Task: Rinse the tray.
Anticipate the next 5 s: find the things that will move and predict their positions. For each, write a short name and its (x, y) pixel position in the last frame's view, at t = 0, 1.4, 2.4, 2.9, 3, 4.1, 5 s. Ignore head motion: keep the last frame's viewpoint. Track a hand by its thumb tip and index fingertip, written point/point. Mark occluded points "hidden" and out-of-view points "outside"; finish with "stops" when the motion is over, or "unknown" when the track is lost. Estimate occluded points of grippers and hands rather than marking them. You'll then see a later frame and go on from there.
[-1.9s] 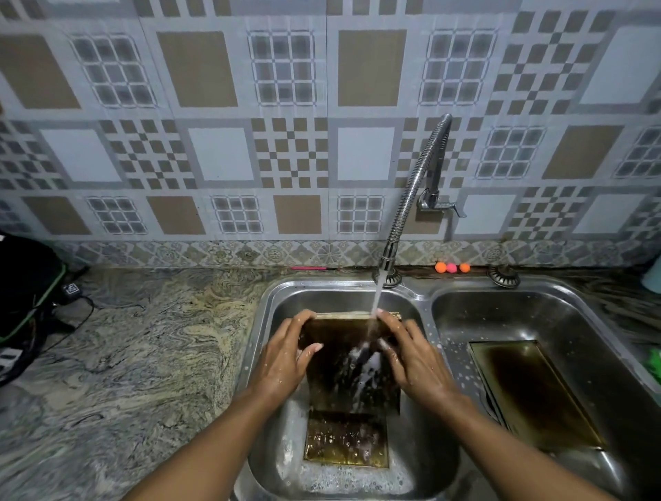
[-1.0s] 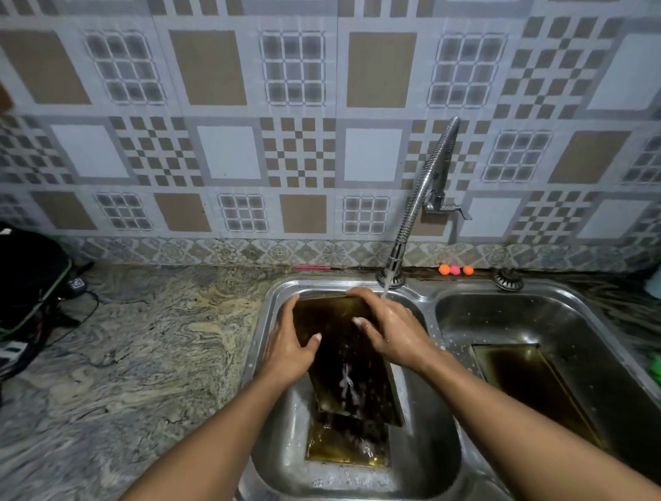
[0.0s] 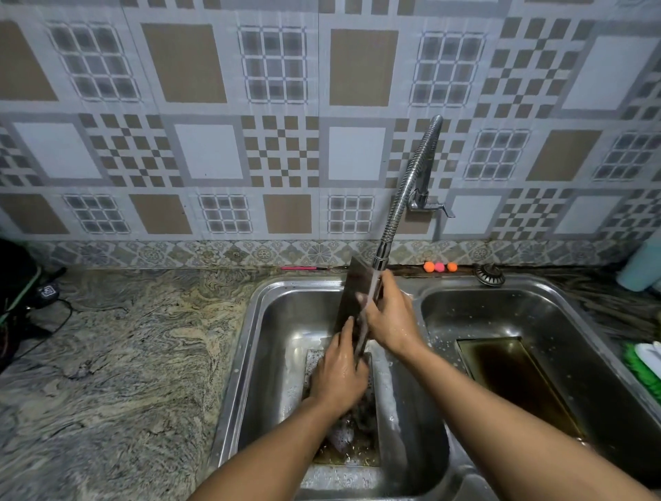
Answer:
dark stained baking tray: (356, 308) (449, 304) (522, 380) (517, 383) stops
golden stained baking tray: (349, 429) (349, 429) (349, 429) (349, 429) (349, 429) (350, 369) (376, 378)
left hand: (362, 357)/(350, 313) (425, 332)/(397, 296) (521, 399)/(506, 372) (374, 356)/(385, 350) (341, 379)/(345, 370) (330, 390)/(323, 398) (345, 347)/(345, 304)
right hand: (361, 295)/(365, 283) (510, 326)/(511, 293) (539, 392)/(541, 378) (414, 350)/(411, 344) (383, 382)/(383, 371) (385, 381)/(386, 380) (385, 339)/(400, 316)

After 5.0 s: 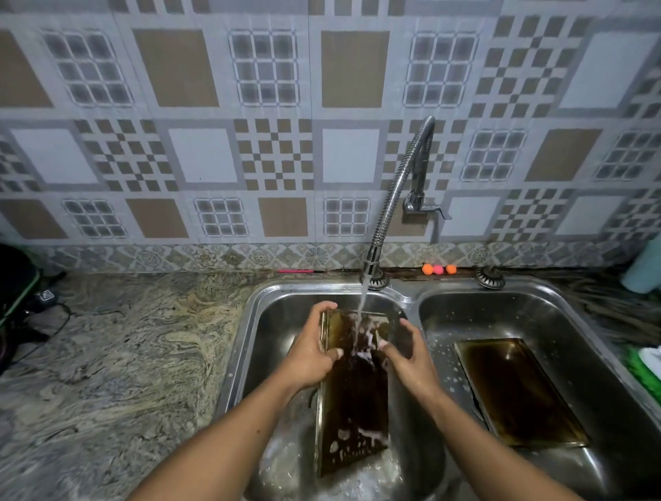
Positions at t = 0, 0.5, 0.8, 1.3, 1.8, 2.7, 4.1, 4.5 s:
golden stained baking tray: (353, 387) (340, 365) (334, 367) (328, 384) (371, 379) (354, 346) (446, 317) (496, 384)
left hand: (338, 351)/(338, 308) (304, 347)/(294, 320) (295, 346)/(283, 320) (291, 360)/(282, 332) (341, 351)/(337, 319) (376, 358)/(356, 321) (427, 335)/(425, 322) (505, 390)/(494, 371)
right hand: (379, 344)/(395, 320) (360, 327)/(352, 300) (352, 326)/(339, 297) (347, 340)/(338, 317) (403, 336)/(396, 315) (337, 296)/(339, 286) (510, 321)/(507, 294) (548, 385)/(542, 371)

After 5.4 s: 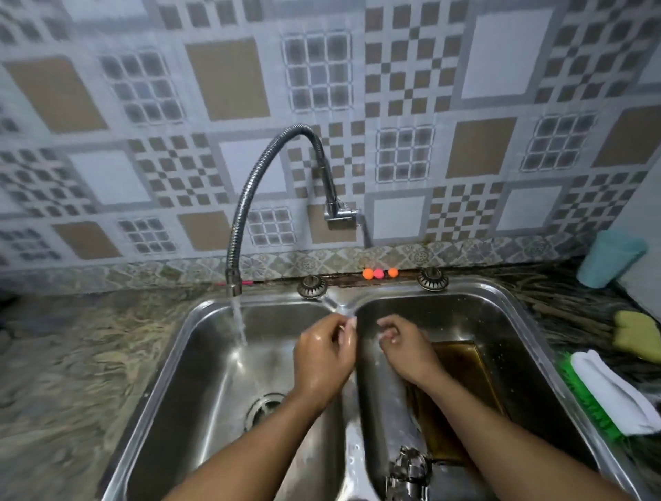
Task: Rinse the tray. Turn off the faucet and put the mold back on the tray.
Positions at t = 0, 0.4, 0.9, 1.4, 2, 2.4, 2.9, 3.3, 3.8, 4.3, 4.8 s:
bunch of metal cookie molds: (408, 472) hidden hidden hidden (411, 491) (418, 496) (438, 474) (459, 406) (461, 413) stops
single metal cookie mold: hidden hidden hidden hidden hidden hidden hidden (424, 477) (424, 477) (427, 481) (437, 403)
chrome faucet lever: (360, 219) (360, 219) (357, 214) (360, 200) stops
left hand: (351, 319)/(348, 334) (268, 221)/(237, 201) (249, 209)/(250, 220) (251, 210)/(251, 220) (420, 455)/(412, 412) (409, 498)/(411, 473) (431, 483)/(432, 457) (465, 417)/(452, 383) (425, 436)/(418, 417) (412, 469)/(416, 462) (424, 403)/(424, 395)
right hand: (382, 338)/(376, 327) (338, 269)/(343, 245) (358, 217)/(357, 209) (354, 202)/(361, 204) outside/(412, 455) outside/(424, 486) (453, 476)/(453, 457) (472, 409)/(468, 393) (484, 411)/(484, 389) (481, 429)/(483, 398) (475, 418)/(475, 391)

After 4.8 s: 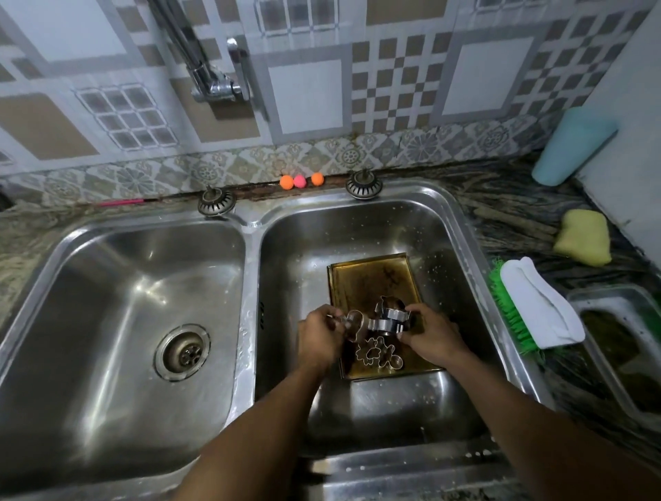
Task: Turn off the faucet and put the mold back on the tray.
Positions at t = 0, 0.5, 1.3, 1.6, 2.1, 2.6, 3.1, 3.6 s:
golden stained baking tray: (383, 314) (376, 321) (370, 113) (373, 58) (365, 60) (355, 260) (209, 287) (9, 292)
bunch of metal cookie molds: (385, 332) (377, 335) (376, 136) (380, 94) (372, 101) (355, 290) (154, 327) outside
single metal cookie mold: (354, 325) (360, 328) (333, 125) (326, 81) (315, 90) (327, 285) hidden hidden
left hand: (345, 325)/(345, 317) (353, 321)/(355, 313) (368, 155)/(330, 84) (369, 121)/(321, 18) (357, 127)/(310, 29) (351, 296)/(326, 253) (124, 333)/(126, 293) outside
right hand: (397, 336)/(403, 308) (381, 331)/(389, 300) (391, 134)/(421, 88) (402, 98)/(436, 41) (397, 104)/(431, 49) (370, 278)/(380, 246) (159, 311)/(180, 275) outside

